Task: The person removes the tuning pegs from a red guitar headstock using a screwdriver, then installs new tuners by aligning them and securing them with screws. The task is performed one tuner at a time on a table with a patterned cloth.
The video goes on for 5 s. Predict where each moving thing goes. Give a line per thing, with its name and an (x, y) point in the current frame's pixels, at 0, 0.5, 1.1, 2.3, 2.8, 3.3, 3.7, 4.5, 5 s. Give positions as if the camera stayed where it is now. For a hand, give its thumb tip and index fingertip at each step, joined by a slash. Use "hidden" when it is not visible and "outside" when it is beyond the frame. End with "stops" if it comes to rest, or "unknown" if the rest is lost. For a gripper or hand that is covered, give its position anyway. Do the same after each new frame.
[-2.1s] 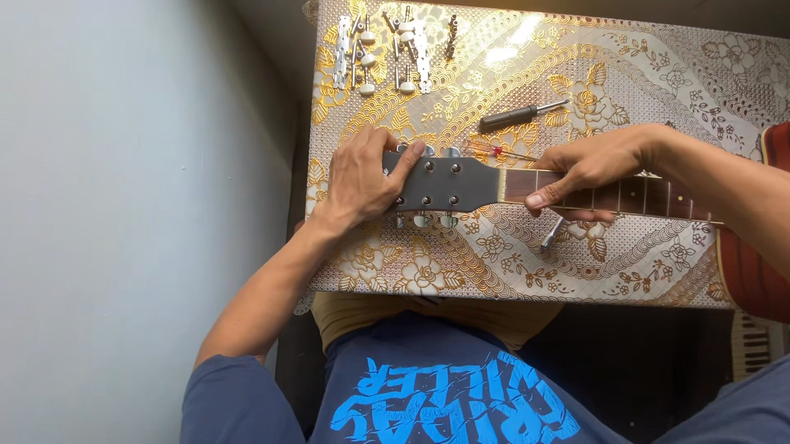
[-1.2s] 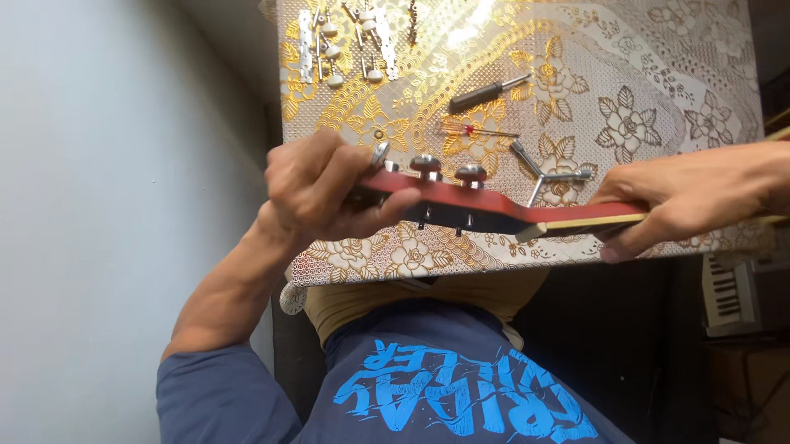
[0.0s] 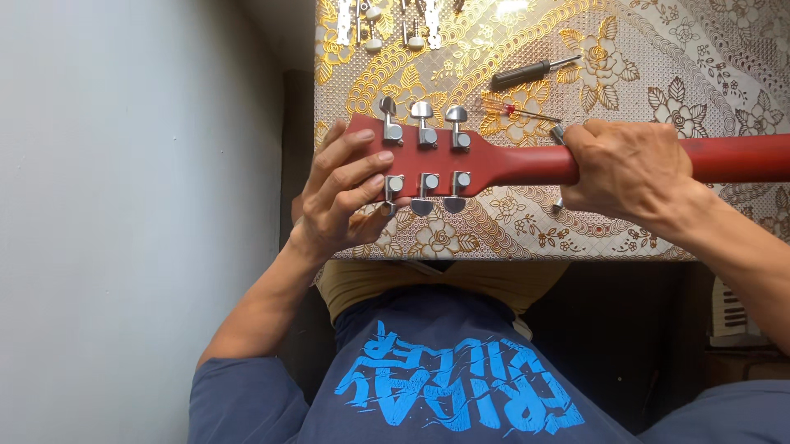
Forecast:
red acoustic guitar: (642, 162) (648, 164) (634, 165) (626, 162) (642, 148) (639, 148) (644, 156) (637, 156) (602, 160)
Y-shaped metal socket wrench: (560, 136) (560, 136) (560, 136) (560, 136) (560, 136) (560, 136) (573, 136) (582, 96) (589, 83)
small screwdriver with clear and red handle: (513, 111) (513, 111) (513, 111) (513, 111) (513, 111) (513, 111) (513, 111) (513, 111) (495, 121)
left hand: (404, 205)/(383, 182) (395, 194)/(383, 175) (396, 188)/(386, 170) (405, 188)/(350, 109) (402, 192)/(351, 109) (398, 197)/(348, 116) (403, 202)/(352, 121) (398, 199)/(346, 127) (370, 198)/(352, 122)
right hand: (567, 176)/(589, 159) (545, 177)/(560, 160) (519, 186)/(538, 159) (526, 178)/(535, 151) (578, 208)/(594, 213) (565, 202)/(561, 186) (563, 128)/(580, 131) (574, 82)/(585, 94) (514, 116)/(488, 116)

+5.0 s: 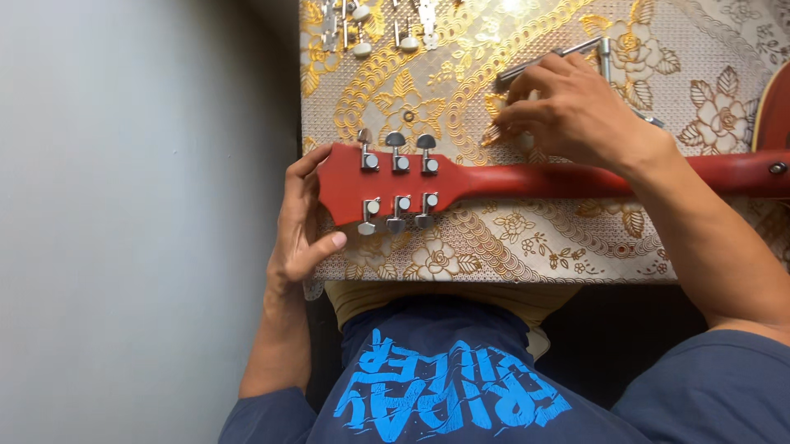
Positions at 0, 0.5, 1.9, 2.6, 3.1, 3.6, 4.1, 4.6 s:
red acoustic guitar: (623, 180) (630, 179) (632, 167) (623, 162) (622, 160) (634, 166) stops
small screwdriver with clear and red handle: (502, 128) (486, 99) (482, 124) (474, 127) (474, 125) (468, 129) stops
left hand: (346, 238)/(328, 149) (284, 175)/(298, 189) (426, 152)/(436, 137) (422, 145)/(432, 136) (422, 146)/(432, 135) (441, 146)/(439, 136) (443, 156)/(441, 134) (440, 157)/(440, 135)
right hand: (524, 123)/(493, 124) (499, 102)/(497, 94) (484, 120)/(519, 95) (477, 130)/(509, 104) (478, 129)/(509, 105) (463, 146)/(480, 126) (468, 136)/(488, 125) (469, 112)/(492, 101)

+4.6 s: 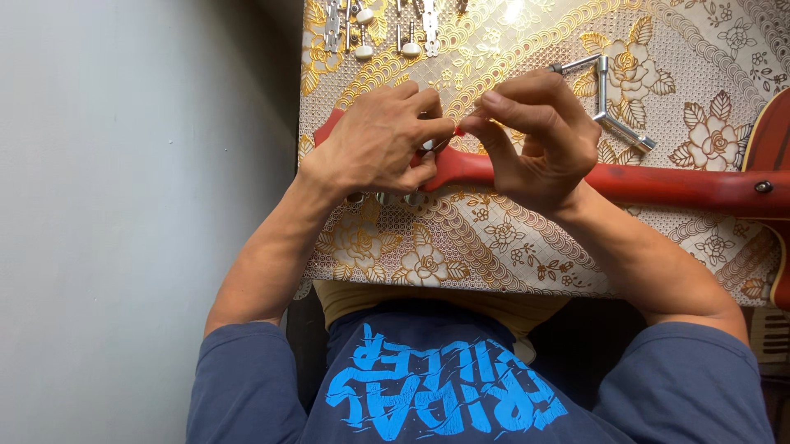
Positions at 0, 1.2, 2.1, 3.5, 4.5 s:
right hand: (463, 117)/(485, 107) (457, 130)/(477, 112) (468, 124)/(477, 114) (454, 135)/(486, 110) (468, 117)/(500, 92)

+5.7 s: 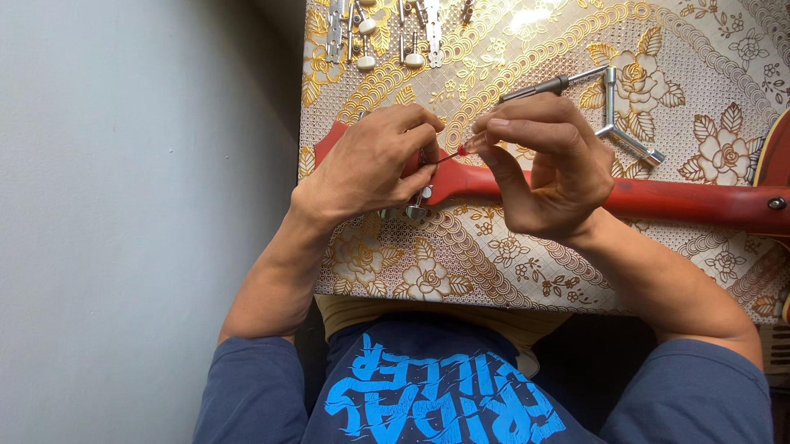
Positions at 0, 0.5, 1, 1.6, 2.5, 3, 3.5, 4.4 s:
right hand: (477, 137)/(493, 131) (489, 133)/(505, 117) (479, 147)/(485, 140) (476, 134)/(492, 125) (483, 135)/(492, 130) (482, 148)/(498, 131) stops

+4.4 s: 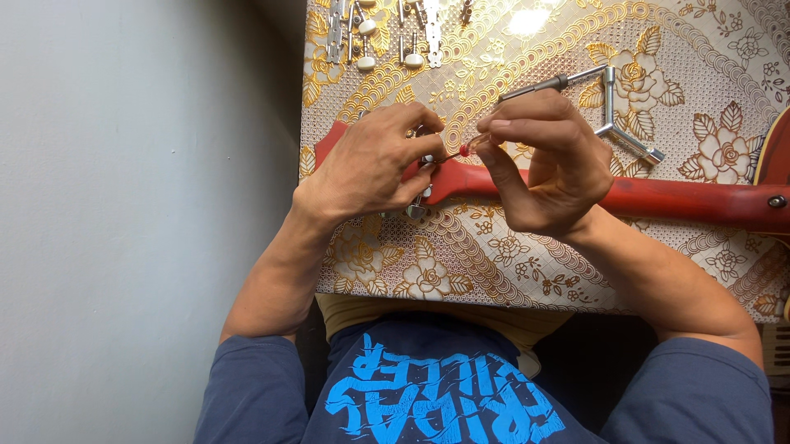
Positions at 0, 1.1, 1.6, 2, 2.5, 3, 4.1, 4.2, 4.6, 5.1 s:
red acoustic guitar: (637, 197) (637, 197) (637, 198) (637, 199) (636, 198) (636, 197) (644, 202) (643, 200) (641, 199) (657, 199)
small screwdriver with clear and red handle: (465, 149) (460, 157) (462, 152) (462, 153) (463, 148) (463, 152) (486, 145) (488, 144) (492, 140) (500, 135)
right hand: (472, 143)/(493, 136) (465, 163)/(476, 148) (465, 150)/(486, 139) (470, 153)/(492, 142) (478, 138)/(504, 128) (489, 145)/(493, 134) (479, 143)/(475, 136) (454, 164)/(457, 157) (437, 170)/(444, 164) (497, 139)/(476, 101)

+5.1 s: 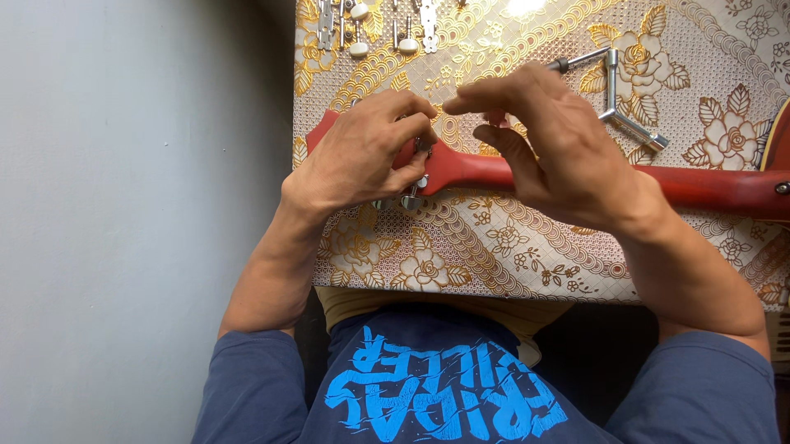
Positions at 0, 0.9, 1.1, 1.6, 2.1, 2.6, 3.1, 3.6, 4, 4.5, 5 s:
red acoustic guitar: (660, 186) (635, 185) (634, 185) (642, 186) (640, 185) (643, 185) (642, 185) (648, 185) stops
small screwdriver with clear and red handle: (496, 121) (451, 139) (451, 139) (460, 130) (456, 132) (453, 140) (455, 138) (463, 134) (461, 135) (461, 134) (486, 103)
left hand: (424, 151)/(427, 140) (416, 153)/(441, 133) (417, 154)/(440, 136) (423, 157)/(431, 146) stops
right hand: (494, 125)/(471, 85) (465, 134)/(473, 117) (464, 132)/(472, 112) (453, 127)/(479, 99) (466, 121)/(478, 101) (465, 129)/(473, 120) (463, 132)/(476, 116) (466, 131)/(491, 116) (467, 128)/(489, 113) (466, 127)/(490, 112) (498, 73)/(528, 57)

